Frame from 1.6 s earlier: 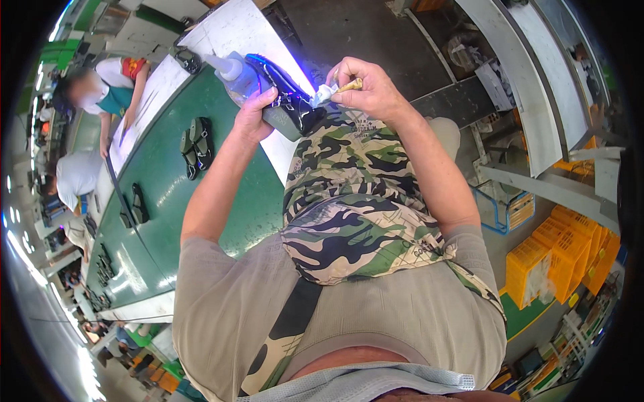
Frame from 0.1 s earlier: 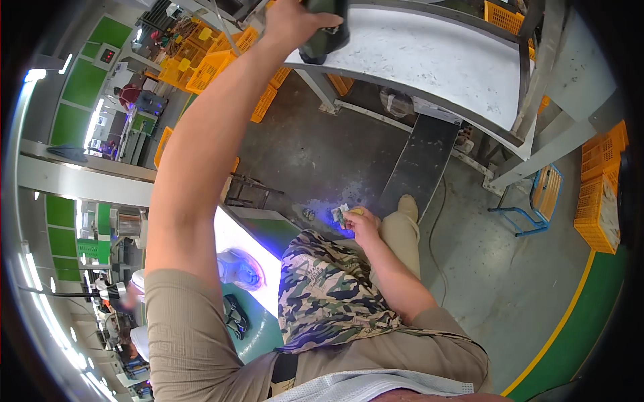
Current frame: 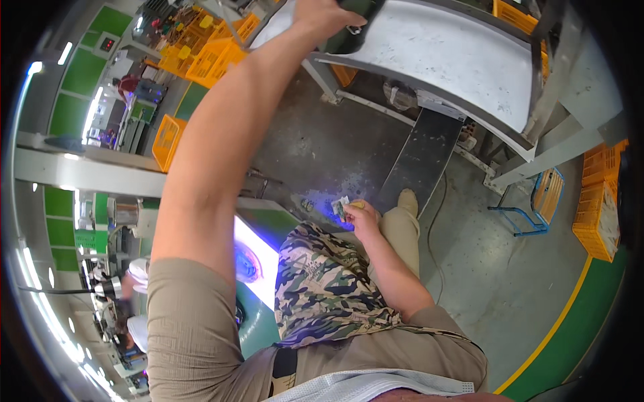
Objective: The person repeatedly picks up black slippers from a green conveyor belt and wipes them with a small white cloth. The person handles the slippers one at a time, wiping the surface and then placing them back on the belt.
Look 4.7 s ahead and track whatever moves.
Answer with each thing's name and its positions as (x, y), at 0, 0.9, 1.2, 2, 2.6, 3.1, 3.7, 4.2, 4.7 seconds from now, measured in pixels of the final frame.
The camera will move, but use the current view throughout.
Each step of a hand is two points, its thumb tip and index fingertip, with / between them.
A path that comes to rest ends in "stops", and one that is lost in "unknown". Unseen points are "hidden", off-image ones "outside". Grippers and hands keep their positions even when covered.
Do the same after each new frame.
black glossy strap shoe: (351, 26) (339, 17) stops
black glossy strap shoe: (230, 307) (230, 307) (230, 307) (230, 313) (228, 320) (233, 306) (240, 296) (236, 300) (232, 290)
small white cloth with yellow-handled tool: (343, 208) (358, 205) (348, 196) (312, 210) (228, 268) (226, 276) (212, 264) (231, 277) (249, 286)
left hand: (361, 15)/outside (242, 308)/(253, 306) (229, 299)/(244, 290) (240, 308)/(237, 301) (236, 306)/(218, 302) (243, 293)/(223, 284) (256, 309)/(252, 286) (243, 304)/(250, 282) (235, 288)/(239, 271)
right hand: (346, 206)/(351, 206) (360, 201)/(360, 203) (349, 193)/(350, 193) (310, 206)/(314, 205) (229, 270)/(231, 262) (227, 277)/(228, 270) (215, 263)/(216, 257) (237, 275)/(237, 271) (256, 285)/(257, 280)

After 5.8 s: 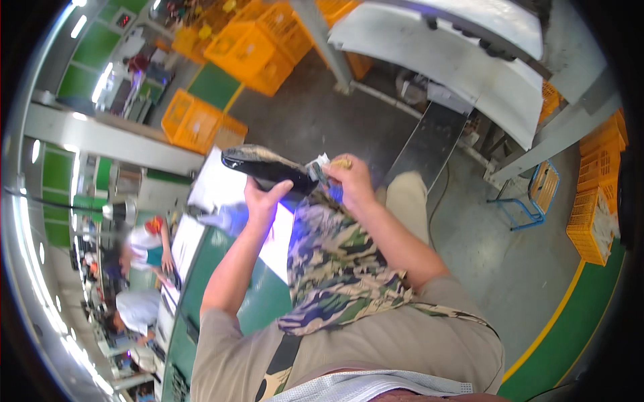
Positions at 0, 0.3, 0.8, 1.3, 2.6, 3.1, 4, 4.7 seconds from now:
black glossy strap shoe: (270, 171) (265, 47) outside hidden hidden hidden hidden hidden
black glossy strap shoe: (236, 267) (236, 267) (236, 267) hidden (230, 264) (214, 261) (265, 237) (268, 234)
small white cloth with yellow-handled tool: (321, 168) (361, 157) (370, 172) (374, 171) (347, 160) (270, 185) (252, 214) (248, 201)
left hand: (289, 179)/(270, 157) (290, 58)/(271, 37) outside (311, 139)/(297, 116) (233, 262)/(233, 259) (229, 263)/(209, 253) (257, 232)/(244, 220) (268, 255)/(271, 228)
right hand: (328, 165)/(335, 165) (367, 153)/(369, 157) (373, 170)/(376, 172) (381, 166)/(381, 168) (349, 153)/(350, 156) (273, 180)/(276, 178) (254, 213)/(257, 207) (254, 200)/(256, 194)

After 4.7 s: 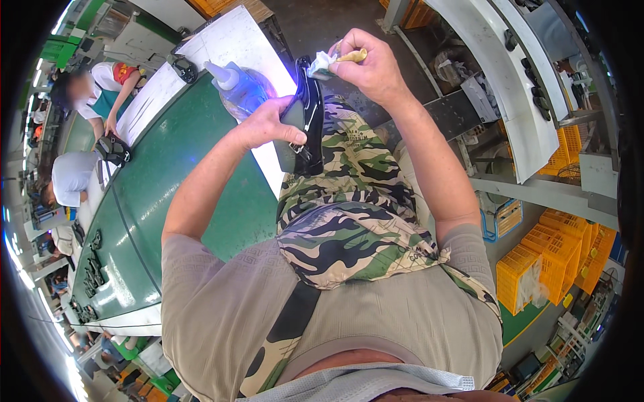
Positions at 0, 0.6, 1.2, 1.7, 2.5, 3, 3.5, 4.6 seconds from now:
black glossy strap shoe: (303, 116) (296, 103) (295, 86) (375, 12) hidden hidden hidden hidden
small white cloth with yellow-handled tool: (325, 64) (327, 100) (360, 90) (414, 74) (401, 114) (415, 114) (403, 111) (414, 106)
left hand: (305, 140)/(312, 111) (288, 96)/(296, 89) (284, 82)/(289, 68) (364, 33)/outside unknown
right hand: (334, 67)/(344, 62) (336, 103)/(349, 97) (366, 90)/(372, 88) (420, 77)/(422, 80) (404, 115)/(405, 117) (416, 114)/(415, 117) (409, 110)/(408, 110) (422, 105)/(419, 104)

